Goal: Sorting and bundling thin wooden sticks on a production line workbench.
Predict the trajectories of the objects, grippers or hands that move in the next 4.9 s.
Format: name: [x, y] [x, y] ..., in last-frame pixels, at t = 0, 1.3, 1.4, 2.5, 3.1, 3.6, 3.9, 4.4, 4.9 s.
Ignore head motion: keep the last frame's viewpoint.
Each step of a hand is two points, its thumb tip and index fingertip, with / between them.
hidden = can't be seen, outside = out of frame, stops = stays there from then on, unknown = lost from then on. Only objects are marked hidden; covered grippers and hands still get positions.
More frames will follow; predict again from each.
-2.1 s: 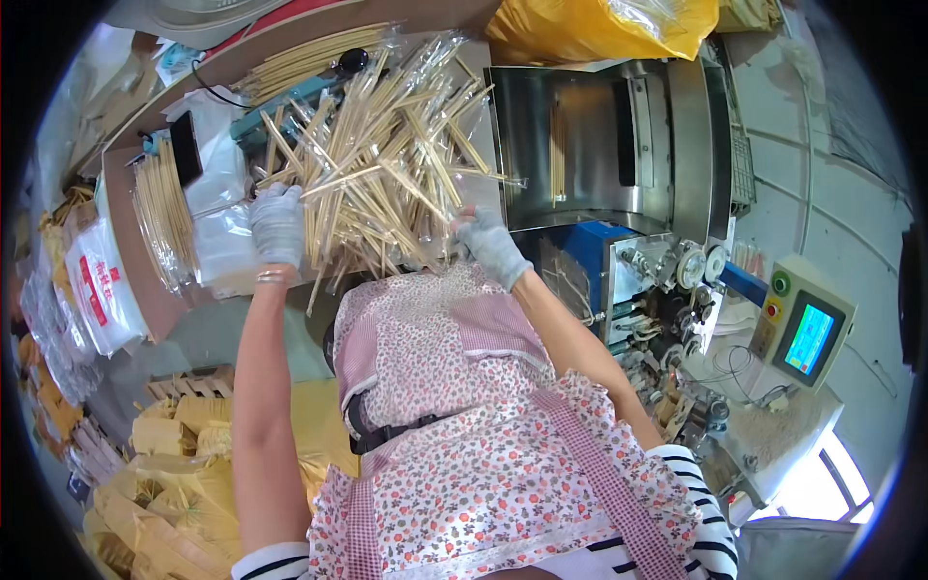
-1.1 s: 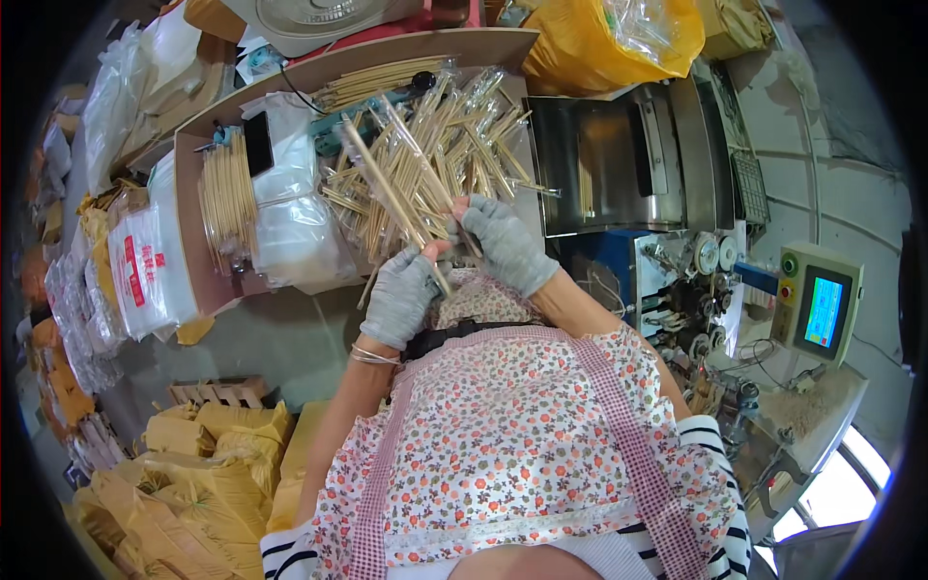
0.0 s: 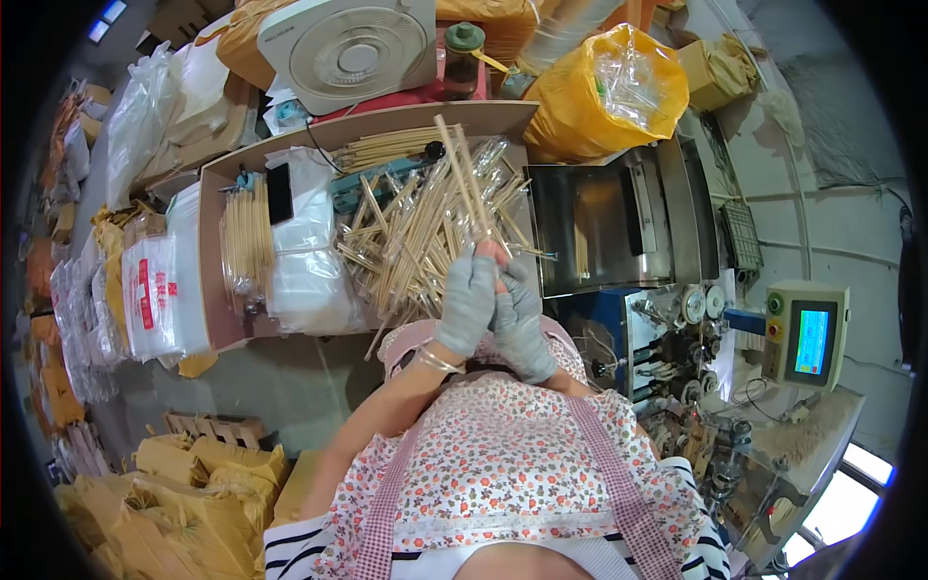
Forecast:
pair of wooden chopsticks: [461, 188] [591, 195] [590, 196] [506, 193] [597, 185] hidden hidden hidden hidden
clear plastic wrappers: hidden [498, 166] [497, 165] [412, 129] [387, 171] [426, 179] [499, 179] hidden hidden
left hand: [483, 243]/[496, 263] [487, 191]/[496, 190] [487, 191]/[496, 191] [422, 150]/[424, 169] [367, 163]/[405, 181] [416, 195]/[440, 208] [487, 209]/[499, 220] [441, 266]/[431, 270] [461, 285]/[459, 293]
right hand: [501, 277]/[481, 285] [642, 187]/[636, 189] [642, 189]/[636, 191] [574, 217]/[559, 207] [606, 190]/[588, 191] [582, 171]/[584, 164] [512, 270]/[502, 265] [674, 85]/[676, 93] [494, 277]/[500, 279]

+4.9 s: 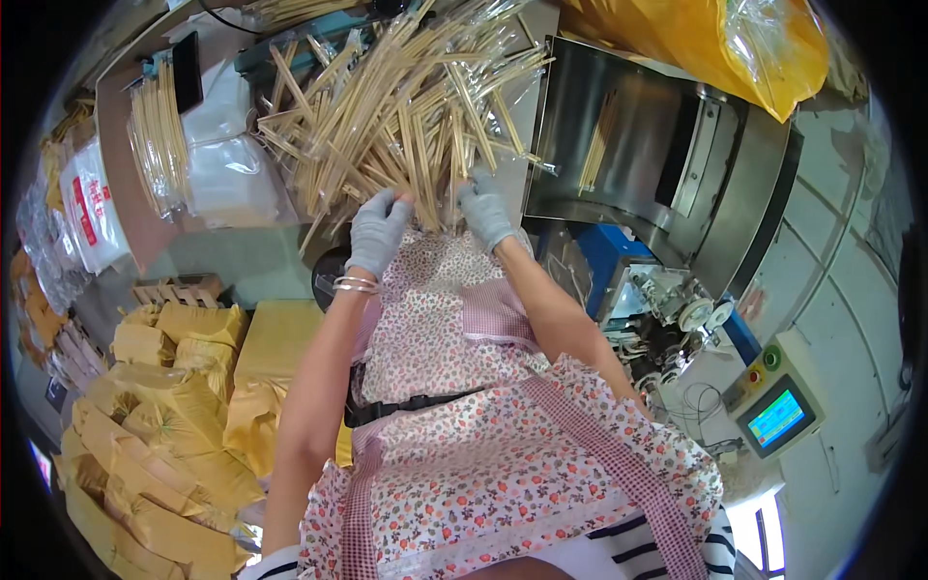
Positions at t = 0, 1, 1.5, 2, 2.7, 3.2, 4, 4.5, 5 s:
pair of wooden chopsticks: hidden [478, 381] [462, 435] [602, 246] [556, 364] [518, 403] [610, 394] [755, 343] [801, 346]
wrapped pair of wooden chopsticks: hidden hidden hidden [194, 197] [352, 290] [352, 293] [395, 265] [494, 255] [543, 320]
left hand: [409, 198]/[407, 203] [394, 126]/[421, 140] [303, 101]/[352, 123] unknown
right hand: [459, 182]/[468, 183] [483, 305]/[465, 313] [455, 368]/[431, 342] [574, 293]/[565, 284] [515, 358]/[481, 356] [484, 404]/[453, 373] [548, 366]/[478, 351] [688, 310]/[668, 262] [717, 299]/[704, 266]

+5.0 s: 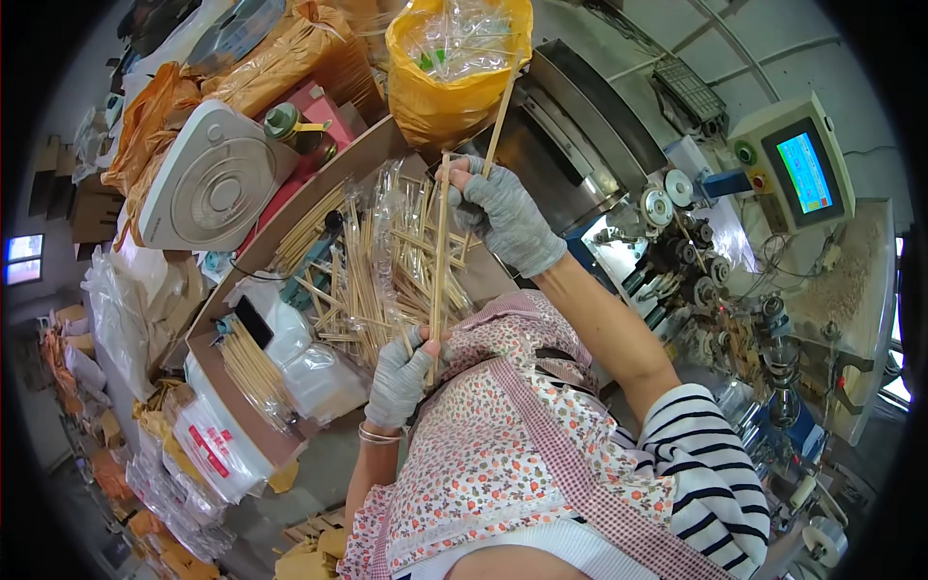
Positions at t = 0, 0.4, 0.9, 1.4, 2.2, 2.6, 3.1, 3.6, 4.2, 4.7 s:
pair of wooden chopsticks: [500, 123] [496, 128] [504, 132] [439, 230] [546, 188] [522, 204] [519, 192] hidden hidden hidden
clear plastic wrappers: hidden hidden hidden hidden [330, 332] [352, 393] [356, 368] [323, 253] [279, 261] [224, 303]
bunch of wooden chopsticks: hidden hidden hidden hidden hidden hidden hidden [419, 270] [389, 303] [367, 319]
left hand: [439, 343]/[447, 339] [437, 342]/[437, 337] [437, 340]/[437, 338] [430, 327]/[437, 331] [355, 369]/[354, 357] [371, 397]/[368, 389] [380, 367]/[385, 363] [372, 274]/[388, 273] [317, 257]/[337, 262] [261, 289]/[264, 289]
right hand: [460, 175]/[448, 176] [462, 177]/[448, 181] [464, 182]/[455, 189] [444, 258]/[448, 261] [533, 181]/[532, 177] [531, 222]/[528, 223] [449, 260]/[451, 250] [476, 290]/[479, 290] [449, 326]/[457, 342] [402, 330]/[416, 345]

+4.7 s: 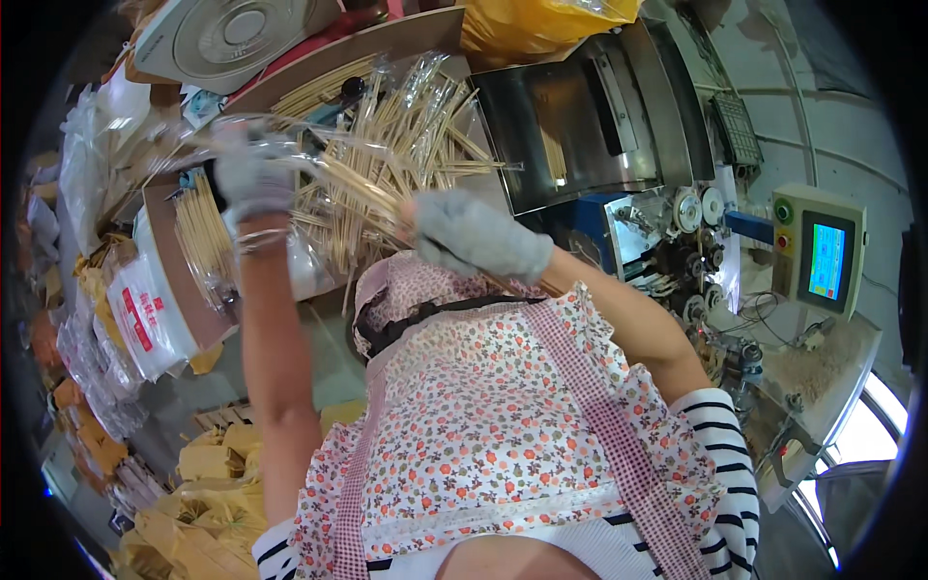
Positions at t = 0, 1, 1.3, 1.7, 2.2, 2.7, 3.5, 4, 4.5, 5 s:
clear plastic wrappers: [196, 138] [309, 198] [394, 105] [370, 126] [327, 215] [277, 206] [251, 111] [235, 95] [272, 78] [275, 79]
bunch of wooden chopsticks: [370, 196] [503, 134] [517, 126] [493, 165] [506, 181] [397, 152] [437, 157] [412, 202] [422, 156] outside
bunch of wrapped chopsticks: hidden hidden hidden hidden [374, 223] [349, 210] [368, 142] [353, 133] [384, 119] [378, 133]
left hand: [246, 130]/[249, 132] [322, 195]/[331, 189] [427, 148]/[433, 153] [383, 165]/[380, 174] [344, 225]/[338, 232] [338, 222]/[331, 215] [339, 122]/[340, 121] [337, 109]/[343, 101] [382, 119]/[385, 109] [403, 130]/[414, 136]
right hand: [409, 222]/[418, 245] [524, 146]/[526, 144] [530, 157]/[531, 157] [498, 189]/[504, 183] [509, 198]/[512, 195] [406, 187]/[411, 205] [425, 198]/[424, 204] [439, 207]/[435, 188] [415, 187]/[419, 175] outside

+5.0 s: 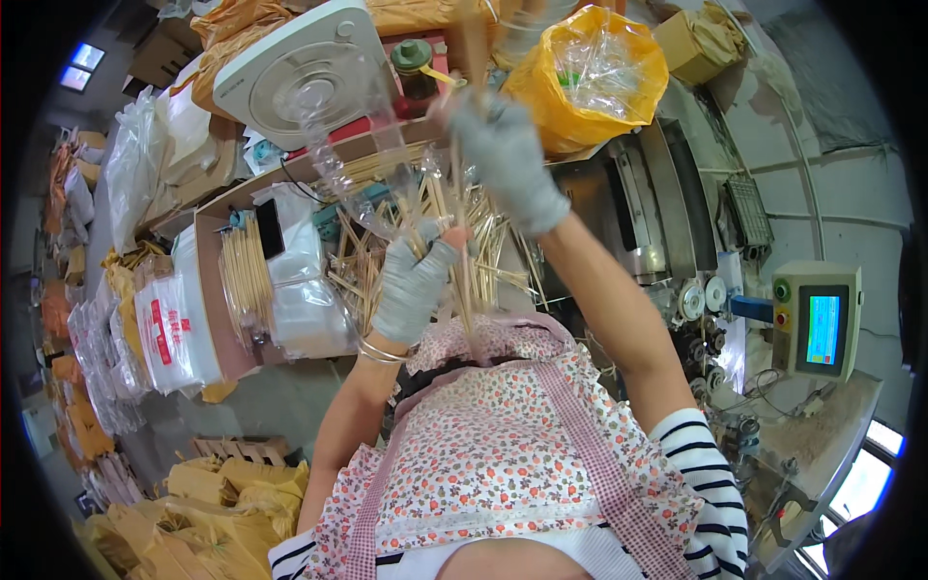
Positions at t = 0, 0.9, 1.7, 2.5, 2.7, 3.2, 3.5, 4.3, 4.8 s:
clear plastic wrappers: [362, 167] [350, 203] [371, 149] [393, 201] hidden hidden hidden hidden hidden
bunch of wooden chopsticks: [467, 116] [507, 165] [547, 138] [590, 160] [620, 100] [577, 142] [552, 144] [577, 88] [684, 74]
bunch of wrapped chopsticks: [442, 232] [444, 207] [468, 183] [477, 200] [504, 181] [493, 220] [449, 208] [509, 203] [609, 152]
left hand: [462, 232]/[468, 237] [403, 291]/[417, 276] [426, 210]/[446, 217] [404, 242]/[405, 246] [444, 253]/[442, 249] [458, 300]/[450, 277] [406, 276]/[398, 284] [494, 311]/[496, 310] [422, 279]/[421, 265]
right hand: [466, 97]/[458, 102] [476, 152]/[448, 147] [496, 142]/[492, 147] [545, 156]/[525, 166] [575, 100]/[556, 114] [532, 144]/[521, 171] [475, 175]/[482, 172] [524, 116]/[514, 134] [673, 57]/[660, 73]

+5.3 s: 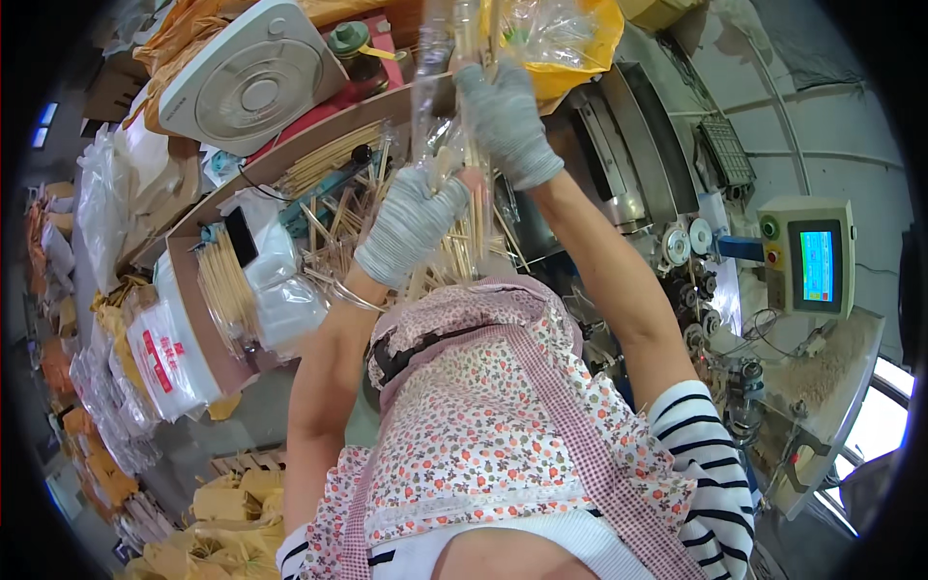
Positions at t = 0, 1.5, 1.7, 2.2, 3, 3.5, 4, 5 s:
clear plastic wrappers: [428, 116] [254, 96] [159, 166] [219, 141] [235, 141] [268, 173] [348, 153] [379, 181]
bunch of wooden chopsticks: [490, 51] [440, 177] [569, 244] [448, 206] [451, 197] [459, 188] [465, 2] [485, 33]
bunch of wrapped chopsticks: [471, 174] [372, 151] [310, 213] [372, 205] [367, 194] [330, 129] [419, 170] [452, 184]
left hand: [480, 181]/[480, 188] [332, 95]/[348, 107] [223, 136]/[238, 143] [281, 127]/[300, 128] [314, 138]/[351, 126] [378, 166]/[400, 187] [425, 220]/[427, 251] [453, 253]/[451, 277]
right hand: [456, 66]/[453, 68] [456, 218]/[445, 207] [564, 268]/[557, 268] [432, 249]/[434, 226] [425, 245]/[427, 240] [415, 229]/[410, 225] [438, 70]/[429, 54] [463, 108]/[467, 108]

